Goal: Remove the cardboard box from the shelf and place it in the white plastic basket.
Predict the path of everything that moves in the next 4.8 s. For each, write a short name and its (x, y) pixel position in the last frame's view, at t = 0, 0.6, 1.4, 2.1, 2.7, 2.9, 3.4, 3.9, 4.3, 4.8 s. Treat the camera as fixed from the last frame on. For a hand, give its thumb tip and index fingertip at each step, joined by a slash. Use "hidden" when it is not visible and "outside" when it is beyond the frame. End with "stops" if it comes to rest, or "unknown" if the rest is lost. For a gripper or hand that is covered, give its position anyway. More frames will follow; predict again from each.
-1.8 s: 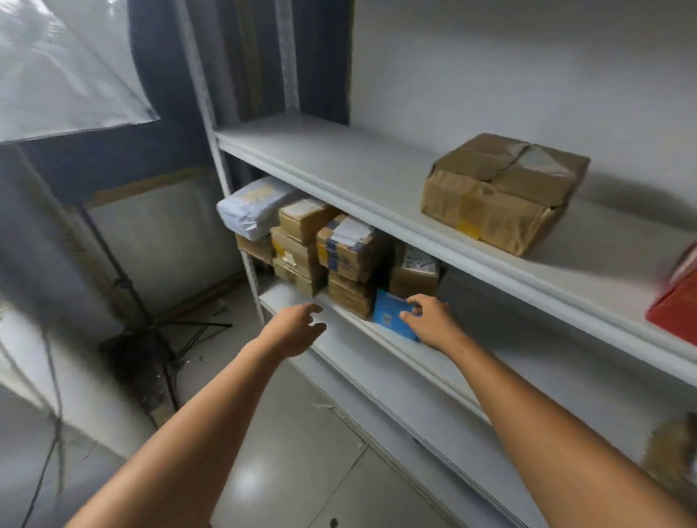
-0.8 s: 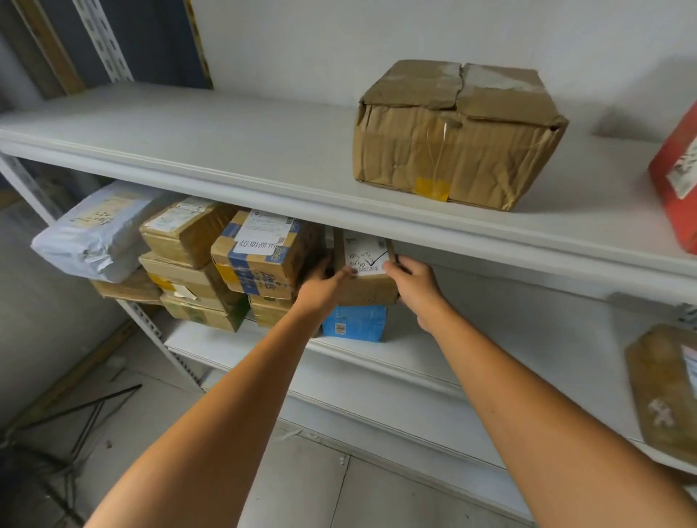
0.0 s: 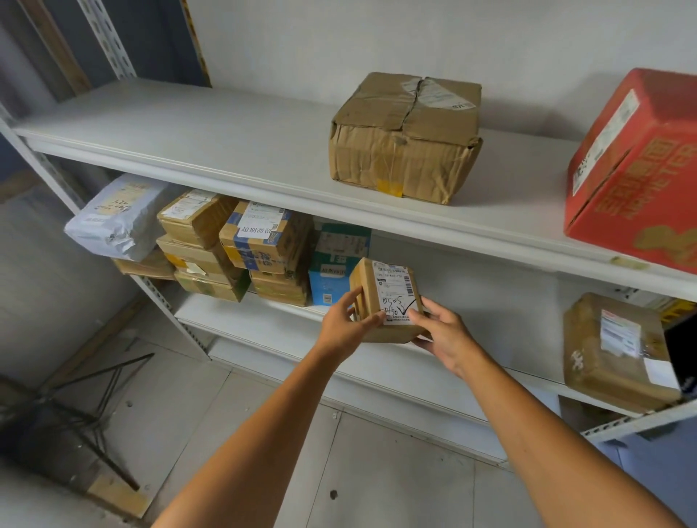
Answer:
small cardboard box with check-marked label: (388, 300) (380, 287) (504, 314) (625, 334) stops
teal and blue box: (337, 265) (337, 265) (337, 265) (337, 265) (337, 265) (337, 265) (337, 265) (343, 264) (355, 282) (363, 356)
left hand: (383, 313)/(361, 286) (375, 306)/(368, 286) (505, 331)/(497, 296) (658, 357)/(628, 334) (572, 331)/(558, 311) (478, 326)/(466, 306) (330, 296)/(324, 283) (328, 280)/(319, 260) (336, 288)/(331, 279) (354, 381)/(336, 358)
right hand: (407, 314)/(405, 296) (391, 311)/(409, 279) (529, 339)/(530, 315) (682, 364)/(679, 351) (677, 342)/(676, 326) (570, 324)/(569, 307) (389, 292)/(395, 281) (354, 265)/(355, 260) (369, 289)/(369, 279) (396, 373)/(393, 353)

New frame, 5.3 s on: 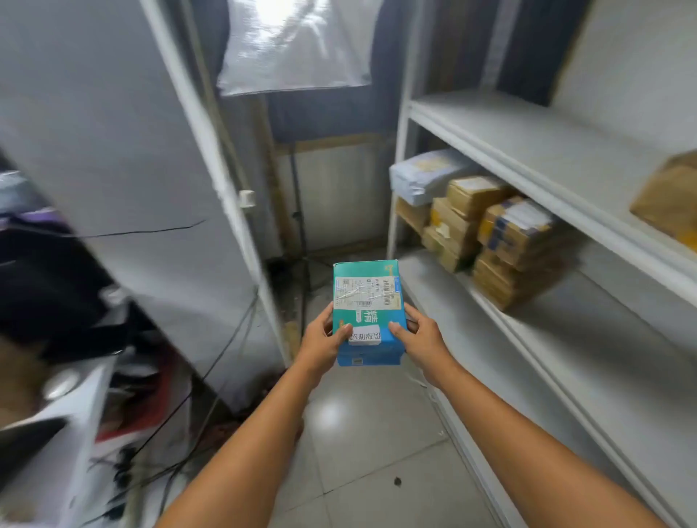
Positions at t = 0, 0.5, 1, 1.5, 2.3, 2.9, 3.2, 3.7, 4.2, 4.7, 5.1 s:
teal and blue box: (368, 311) (229, 392) outside outside outside outside outside stops
left hand: (354, 327)/(343, 299) (222, 439)/(189, 417) outside unknown
right hand: (389, 323)/(393, 300) (257, 402)/(253, 365) outside outside outside outside outside outside (299, 305)/(303, 292) (471, 275)/(479, 270) (537, 239)/(545, 242)

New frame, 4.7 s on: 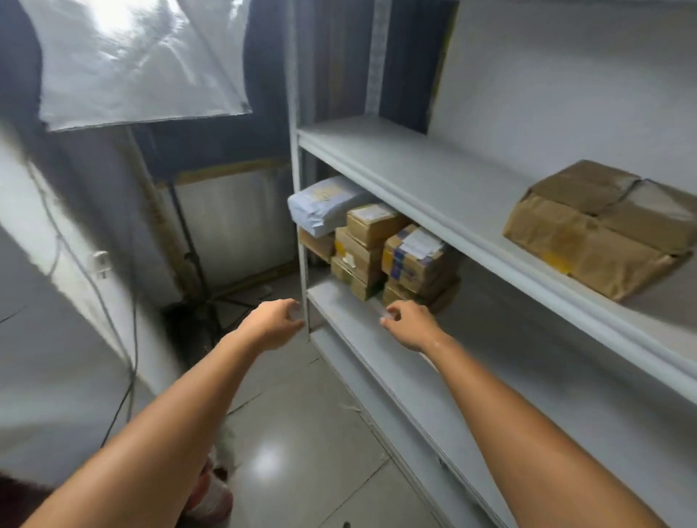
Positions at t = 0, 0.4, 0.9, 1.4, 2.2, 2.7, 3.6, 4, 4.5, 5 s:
blue checkered cardboard box: (418, 258) (418, 258) (415, 253) (410, 256) (189, 378) outside hidden hidden hidden hidden
left hand: (304, 321)/(300, 309) (370, 266)/(363, 261) (403, 238)/(402, 233) (395, 250)/(396, 243) (169, 404)/(151, 377) outside unknown
right hand: (380, 319)/(387, 309) (434, 269)/(443, 270) (430, 250)/(440, 249) (421, 267)/(430, 258) (222, 392)/(224, 350) outside unknown

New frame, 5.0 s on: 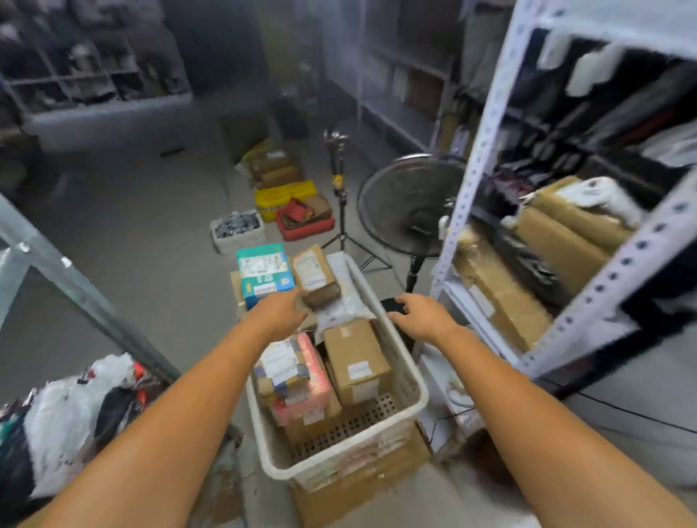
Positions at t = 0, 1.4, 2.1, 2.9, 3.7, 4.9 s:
left hand: (305, 309)/(304, 292) outside unknown

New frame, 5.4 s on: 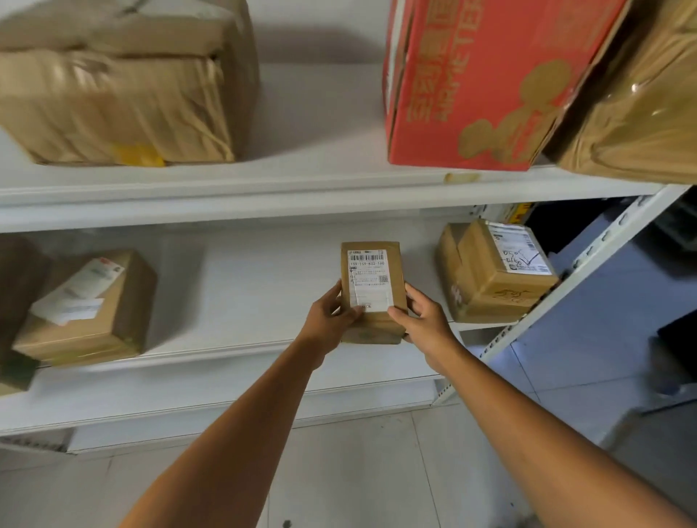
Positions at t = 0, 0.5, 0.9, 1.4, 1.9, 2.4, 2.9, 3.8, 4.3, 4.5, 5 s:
cardboard box with green print: (372, 290) (402, 276) (398, 283) (398, 283) (398, 283) (398, 283) (398, 283) hidden hidden hidden hidden
flat cardboard box with slanted label: (89, 306) (89, 306) (89, 306) (89, 306) (94, 302) (94, 323) outside hidden hidden hidden hidden
left hand: (362, 308)/(352, 277) (400, 285)/(384, 263) (335, 320)/(331, 303) (49, 364)/(47, 347) (47, 324)/(38, 313) (57, 352)/(34, 341) outside unknown
right hand: (388, 309)/(392, 281) (423, 288)/(427, 270) (395, 284)/(399, 274) (161, 317)/(180, 297) (87, 313)/(107, 297) (105, 338)/(114, 312) (6, 497)/outside unknown

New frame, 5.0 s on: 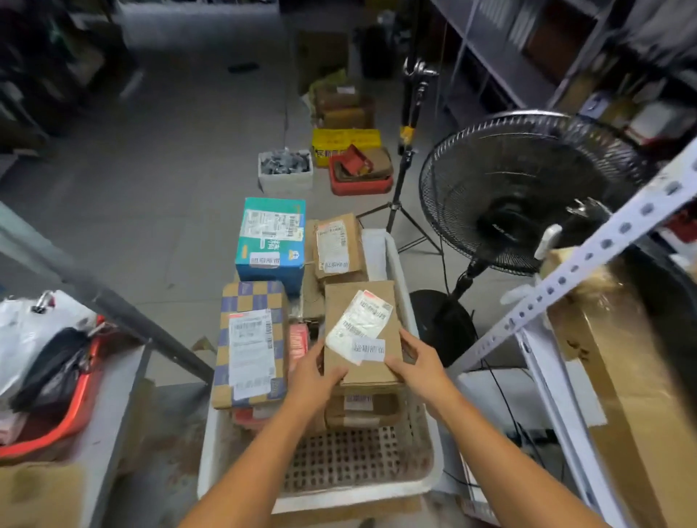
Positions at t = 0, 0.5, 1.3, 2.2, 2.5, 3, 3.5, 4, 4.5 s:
flat cardboard box with slanted label: (363, 333) (363, 334) (362, 441) hidden hidden hidden hidden hidden hidden
left hand: (344, 369)/(331, 334) (347, 373)/(332, 337) outside/(521, 469) unknown
right hand: (384, 360)/(393, 326) (384, 359)/(388, 326) outside unknown

